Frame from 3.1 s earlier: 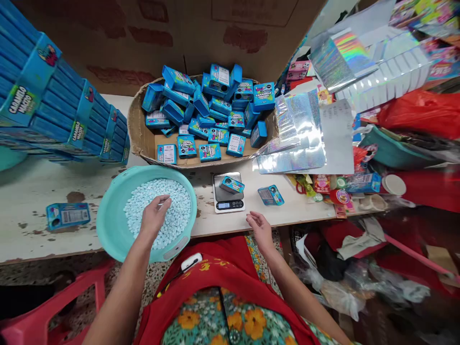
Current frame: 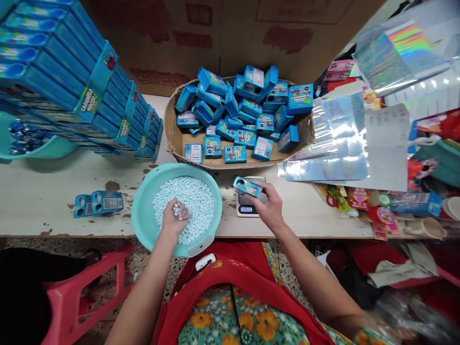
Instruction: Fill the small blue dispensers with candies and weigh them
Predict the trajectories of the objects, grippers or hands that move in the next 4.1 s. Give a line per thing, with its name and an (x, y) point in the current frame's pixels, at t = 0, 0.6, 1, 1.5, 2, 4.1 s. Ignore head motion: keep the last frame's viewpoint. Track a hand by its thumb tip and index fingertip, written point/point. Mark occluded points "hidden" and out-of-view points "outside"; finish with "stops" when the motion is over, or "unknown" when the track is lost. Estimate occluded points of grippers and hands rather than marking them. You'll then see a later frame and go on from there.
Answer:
small blue candy dispenser: (248, 187) (199, 209) (244, 197) (255, 186) stops
small blue candy dispenser: (235, 154) (235, 154) (235, 154) (239, 152) (227, 213) (202, 208)
left hand: (179, 198)/(177, 206) (158, 185)/(170, 199) (178, 196)/(174, 190) (233, 160)/(244, 145) (227, 217)/(226, 199) (152, 201)/(154, 204)
right hand: (246, 195)/(252, 185) (197, 215)/(197, 204) (246, 202)/(251, 193) (277, 199)/(290, 187) (228, 223)/(229, 201) (195, 215)/(196, 204)

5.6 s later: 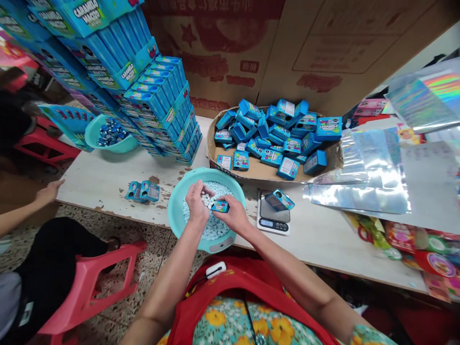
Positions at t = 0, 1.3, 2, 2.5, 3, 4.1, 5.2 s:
small blue candy dispenser: (280, 201) (280, 201) (280, 201) (280, 201) (280, 201) (280, 201) (241, 205)
small blue candy dispenser: (219, 206) (226, 194) (218, 204) (220, 206) (221, 202) (307, 242) (316, 230)
left hand: (200, 180)/(205, 188) (213, 203)/(210, 206) (198, 182)/(199, 189) (204, 180)/(204, 188) (205, 177)/(208, 186) (238, 192)/(237, 190) (217, 183)/(226, 187)
right hand: (215, 210)/(216, 201) (223, 199)/(227, 191) (213, 212)/(216, 202) (216, 211)/(217, 201) (214, 209)/(217, 200) (299, 247)/(303, 239) (240, 209)/(242, 199)

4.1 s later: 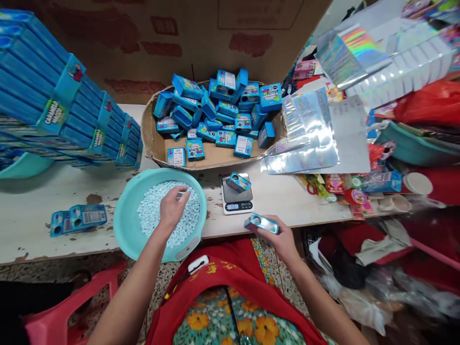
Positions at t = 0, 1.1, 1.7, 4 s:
small blue candy dispenser: (238, 182) (200, 203) (195, 202) (97, 193)
small blue candy dispenser: (262, 224) (264, 215) (264, 215) (278, 199)
left hand: (190, 193)/(190, 190) (157, 192)/(170, 194) (167, 204)/(169, 197) (113, 191)/(103, 185)
right hand: (258, 229)/(261, 219) (191, 215)/(192, 202) (184, 216)/(188, 203) (273, 200)/(283, 196)

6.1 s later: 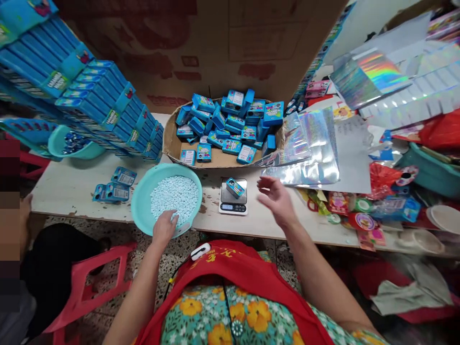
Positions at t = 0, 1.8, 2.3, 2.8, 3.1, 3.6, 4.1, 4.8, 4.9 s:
small blue candy dispenser: hidden (233, 102) (219, 94) (221, 120) (223, 135) (211, 194) (208, 202) (181, 211) (179, 205)
right hand: (256, 197)/(261, 182) (230, 92)/(245, 84) (215, 96)/(219, 90) unknown

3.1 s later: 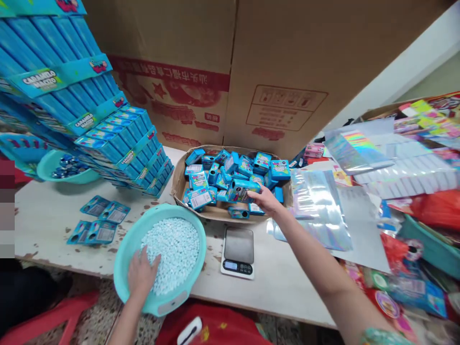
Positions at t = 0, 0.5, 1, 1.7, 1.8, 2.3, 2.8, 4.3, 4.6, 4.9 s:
small blue candy dispenser: (242, 191) (229, 263) (219, 269) (189, 284) (186, 273) (172, 258) (172, 257) (187, 264) (195, 257) (194, 258)
left hand: (157, 253)/(147, 245) (222, 272)/(218, 236) (171, 243)/(167, 233) (173, 251)/(174, 248) (165, 243)/(170, 247) (147, 231)/(155, 237) (151, 230)/(154, 236) (165, 230)/(169, 232) (191, 267)/(191, 257) (179, 261)/(176, 258)
right hand: (249, 191)/(246, 185) (235, 255)/(226, 256) (216, 273)/(217, 263) (184, 286)/(195, 266) (180, 280)/(192, 264) (170, 264)/(172, 252) (167, 265)/(171, 251) (178, 268)/(188, 252) (189, 262)/(199, 249) (185, 262)/(195, 249)

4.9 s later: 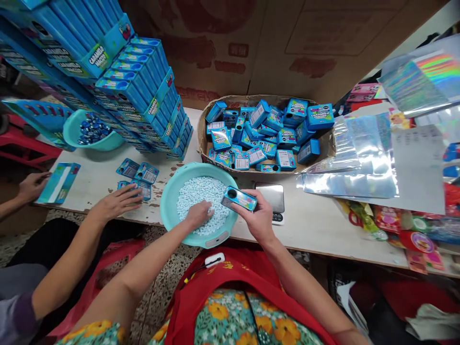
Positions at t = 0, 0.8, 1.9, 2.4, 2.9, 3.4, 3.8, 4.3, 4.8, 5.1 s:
small blue candy dispenser: (239, 200) (222, 202) (214, 202) (214, 201) (216, 199) (276, 189) stops
small blue candy dispenser: (286, 160) (286, 160) (286, 160) (286, 160) (286, 160) (286, 160) (284, 158) (253, 175) (225, 191) (250, 196)
right hand: (231, 204)/(238, 194) (217, 207)/(222, 198) (211, 208)/(213, 199) (209, 208)/(212, 197) (211, 204)/(214, 193) (270, 192)/(275, 187) (283, 157)/(282, 155) (275, 161)/(264, 160) (238, 189)/(242, 179) (257, 196)/(261, 190)

